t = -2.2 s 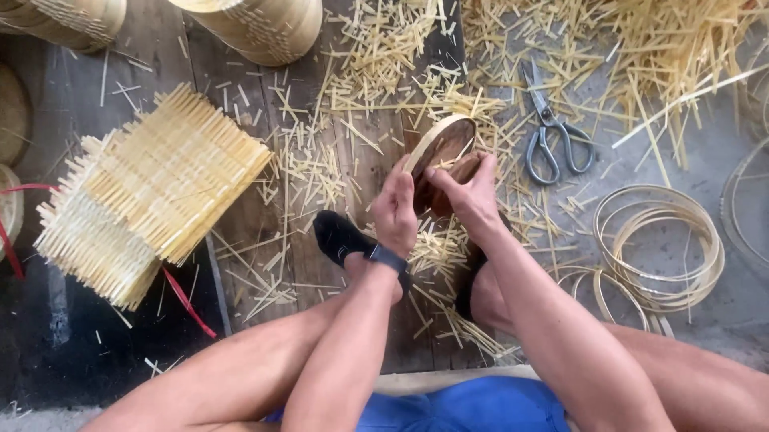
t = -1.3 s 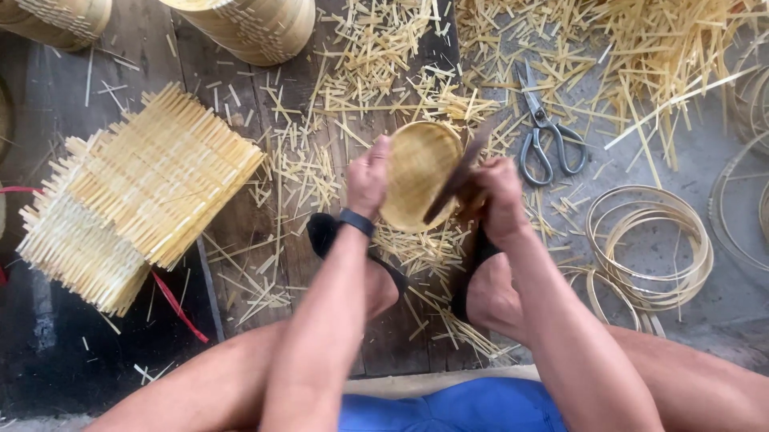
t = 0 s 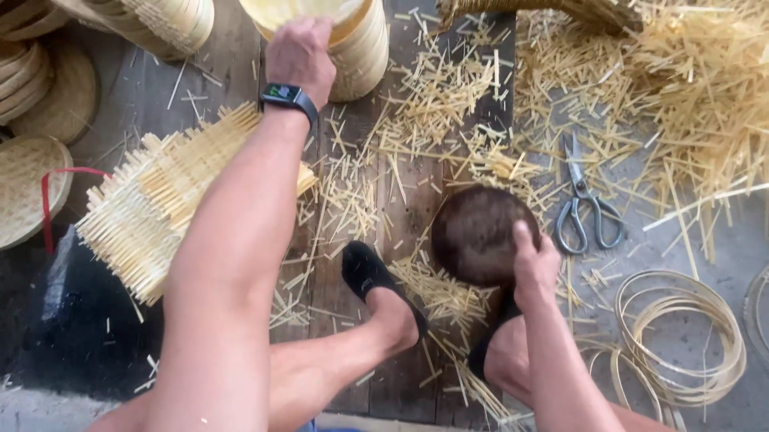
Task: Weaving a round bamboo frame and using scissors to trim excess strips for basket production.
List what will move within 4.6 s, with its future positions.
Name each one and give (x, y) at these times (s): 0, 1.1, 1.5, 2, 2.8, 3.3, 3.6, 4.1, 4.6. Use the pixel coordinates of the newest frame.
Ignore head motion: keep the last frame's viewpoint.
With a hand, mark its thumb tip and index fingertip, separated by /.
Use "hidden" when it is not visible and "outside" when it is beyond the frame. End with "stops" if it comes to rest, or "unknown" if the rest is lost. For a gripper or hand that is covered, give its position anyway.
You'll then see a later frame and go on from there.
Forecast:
dark round wooden mold: (483, 235) (450, 213) (450, 213) (450, 213) hidden hidden hidden hidden hidden
woven bamboo mat: (210, 168) (225, 170) (224, 170) (379, 188) (456, 208) (451, 205) (463, 207) stops
thin bamboo ring: hidden hidden hidden hidden hidden (668, 272) (666, 220) (498, 203) (489, 265)
left hand: (311, 40)/(327, 26) (249, 192)/(242, 197) (248, 219)/(224, 205) (365, 223)/(373, 203) (414, 216)/(408, 207) (411, 210)/(374, 181) (421, 162)/(373, 130) (415, 143)/(448, 170) (382, 173)/(415, 184)
right hand: (527, 223)/(520, 228) (498, 235)/(482, 244) (510, 242)/(490, 248) (555, 205)/(522, 209) (531, 222)/(549, 209) (623, 290)/(630, 284) (682, 238)/(670, 232) (610, 178)/(591, 179) (541, 190)/(532, 177)

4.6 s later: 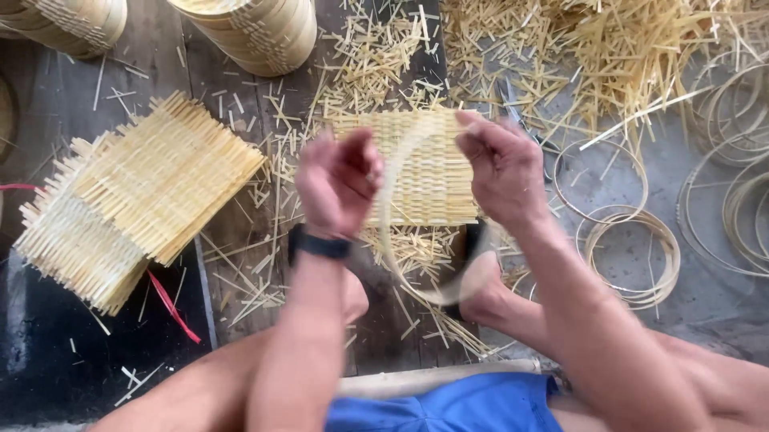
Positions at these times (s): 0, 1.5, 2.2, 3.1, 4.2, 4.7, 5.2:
woven bamboo mat: (408, 168) (408, 168) (408, 168) (408, 168) (421, 152) (413, 160) (436, 120)
thin bamboo ring: (439, 210) (434, 192) (405, 170) (409, 174) (416, 162) (412, 167) (427, 126)
left hand: (319, 129)/(353, 135) (371, 124)/(367, 152) (357, 173)/(353, 169) (363, 173)/(354, 169) (402, 113)/(406, 118) (406, 112)/(403, 124) (430, 141)/(419, 120)
right hand: (475, 130)/(466, 120) (503, 128)/(505, 167) (453, 169)/(461, 158) (455, 168)/(465, 162) (400, 189)/(391, 145) (426, 121)/(421, 128) (596, 137)/(604, 137)

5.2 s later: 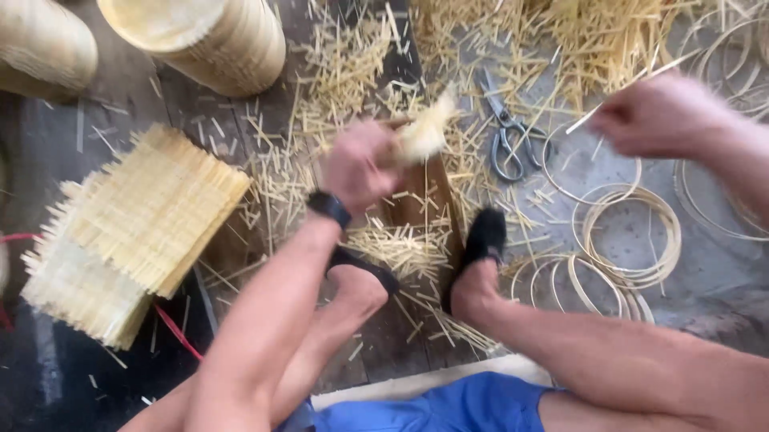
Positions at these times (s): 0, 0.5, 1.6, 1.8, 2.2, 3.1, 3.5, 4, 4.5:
dark round wooden mold: hidden (387, 175) (404, 194) (400, 194) (405, 185) (410, 193) (409, 192) (408, 193) (402, 194)
metal scissors: (506, 126) (511, 133) (461, 162) (475, 163) (477, 160) (461, 155) (460, 153) (462, 156) (470, 158)
woven bamboo mat: (408, 138) (415, 132) (402, 144) (390, 150) (399, 141) (377, 152) (366, 157) hidden hidden
thin bamboo ring: (402, 144) (387, 175) (402, 194) (398, 195) (404, 185) (408, 193) (408, 192) (406, 193) (400, 195)
left hand: (408, 159)/(393, 139) (426, 174)/(359, 140) (425, 212)/(405, 157) (414, 219)/(410, 164) (439, 201)/(389, 152) (430, 215)/(424, 165) (409, 228)/(435, 183) (416, 216)/(414, 159) (415, 216)/(407, 162)
right hand: (588, 129)/(600, 125) (518, 174)/(536, 155) (472, 169)/(490, 148) (491, 168)/(506, 159) (491, 169)/(507, 157) (473, 172)/(493, 146) (477, 170)/(491, 149) (472, 165)/(498, 155) (498, 167)/(506, 159)

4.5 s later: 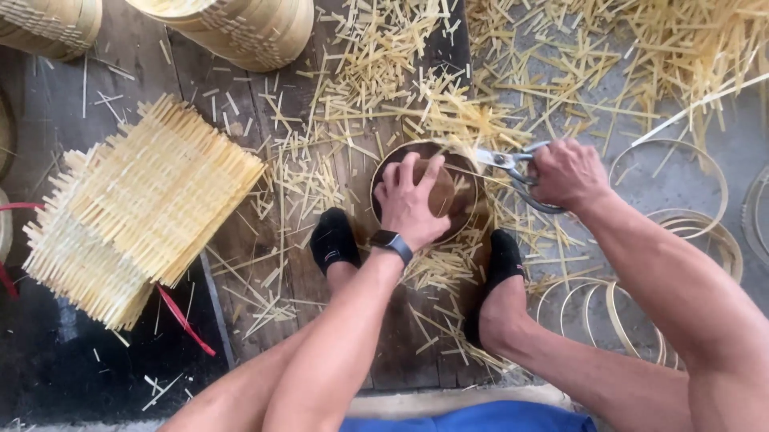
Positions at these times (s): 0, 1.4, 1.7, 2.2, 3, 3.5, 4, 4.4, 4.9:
dark round wooden mold: (427, 192) (442, 209) (444, 200) (449, 178) (444, 190) (498, 179) (495, 205) (488, 209) (484, 210)
metal scissors: (511, 162) (565, 128) stops
woven bamboo mat: hidden hidden (444, 197) (450, 181) (420, 170) (406, 183) (395, 179) outside outside
thin bamboo ring: (425, 192) (443, 206) (444, 198) (450, 181) (431, 183) (406, 183) (395, 179) outside outside
left hand: (441, 220)/(439, 160) (427, 150)/(423, 150) (402, 201)/(397, 202) (414, 214)/(423, 211) (395, 193)/(404, 174) (354, 143)/(370, 165) (438, 224)/(432, 195) (351, 83)/(362, 65) (191, 9)/(210, 0)
right hand: (539, 172)/(548, 163) (487, 189)/(493, 192) (490, 208)/(492, 210) (482, 218)/(477, 220) (423, 200)/(484, 165) (513, 176)/(525, 166) (468, 213)/(519, 165) (463, 218)/(510, 168) (465, 213)/(511, 168)

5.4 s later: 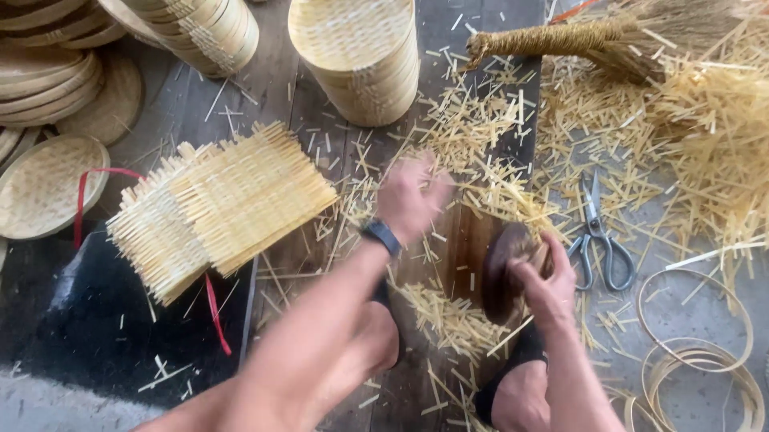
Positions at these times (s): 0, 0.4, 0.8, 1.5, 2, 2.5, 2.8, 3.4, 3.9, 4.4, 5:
dark round wooden mold: (511, 271) (463, 248) (463, 250) (463, 250) (463, 250) (463, 250) hidden hidden hidden hidden hidden
woven bamboo mat: (352, 24) (352, 24) (346, 19) (357, 50) (357, 50) (357, 50) (357, 50) (357, 50) (357, 50) hidden hidden
thin bamboo ring: (352, 24) (352, 24) (346, 19) (357, 50) (357, 50) (357, 50) (357, 50) (357, 50) (357, 50) hidden hidden
woven bamboo mat: (252, 196) (252, 196) (252, 196) (252, 196) (255, 187) (433, 216) (473, 248) (464, 242) (474, 259) stops
thin bamboo ring: (694, 319) (694, 319) (694, 319) (694, 319) (694, 319) (694, 319) (694, 319) (716, 318) (717, 285) (553, 356) (540, 335)
left hand: (448, 173)/(430, 153) (427, 219)/(416, 202) (386, 73)/(378, 47) (367, 117)/(353, 83) (275, 221)/(267, 209) (416, 261)/(415, 263) (446, 266)/(434, 240) (426, 247)/(412, 231) (639, 277)/(652, 250) (529, 211)/(518, 283) (481, 212)/(522, 275)
right hand: (513, 264)/(542, 233) (507, 244)/(515, 234) (497, 13)/(532, 6) (616, 153)/(611, 164) (519, 262)/(512, 265) (569, 235)/(529, 238) (511, 259)/(517, 246) (646, 311)/(676, 303) (665, 274)/(661, 255) (525, 294)/(524, 285) (537, 271)/(538, 247)

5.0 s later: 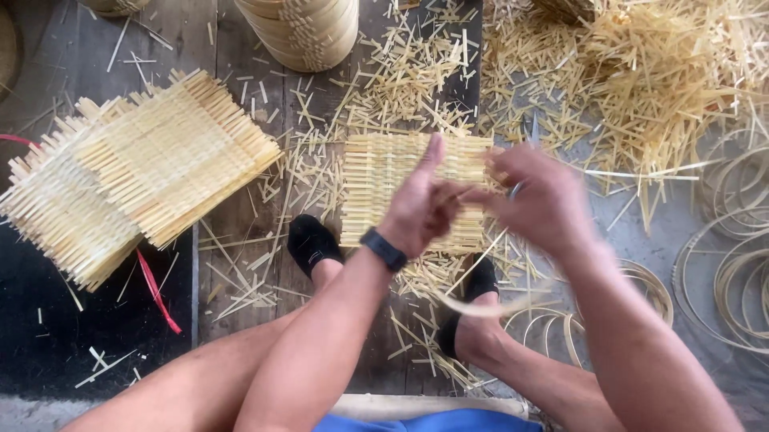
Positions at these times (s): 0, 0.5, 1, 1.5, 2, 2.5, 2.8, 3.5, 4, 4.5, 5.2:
metal scissors: (532, 144) (532, 144) (532, 144) (532, 144) (532, 144) (532, 144) (532, 144) (532, 144) (532, 144) (532, 144) (525, 193)
woven bamboo mat: (402, 190) (402, 190) (402, 190) (402, 190) (402, 190) (402, 190) (429, 150) (442, 168) (426, 169) (434, 171) (470, 127)
thin bamboo ring: (487, 246) (459, 206) (428, 192) (420, 196) (423, 205) (418, 196) (423, 167) (433, 180) (425, 173) (433, 172) (449, 164)
left hand: (426, 138)/(467, 197) (395, 134)/(386, 159) (370, 180)/(364, 173) (368, 192)/(359, 184) (371, 203)/(364, 199) (368, 199)/(363, 194) (416, 139)/(415, 130) (417, 148)/(419, 151) (419, 144)/(416, 152) (431, 163)/(418, 136) (459, 190)/(415, 137)
right hand: (481, 190)/(481, 166) (541, 151)/(530, 180) (472, 187)/(478, 180) (464, 192)/(472, 186) (470, 193)/(477, 189) (466, 197)/(470, 193) (382, 241)/(394, 185) (397, 229)/(392, 198) (434, 148)/(432, 146) (538, 139)/(537, 143) (520, 218)/(525, 218)

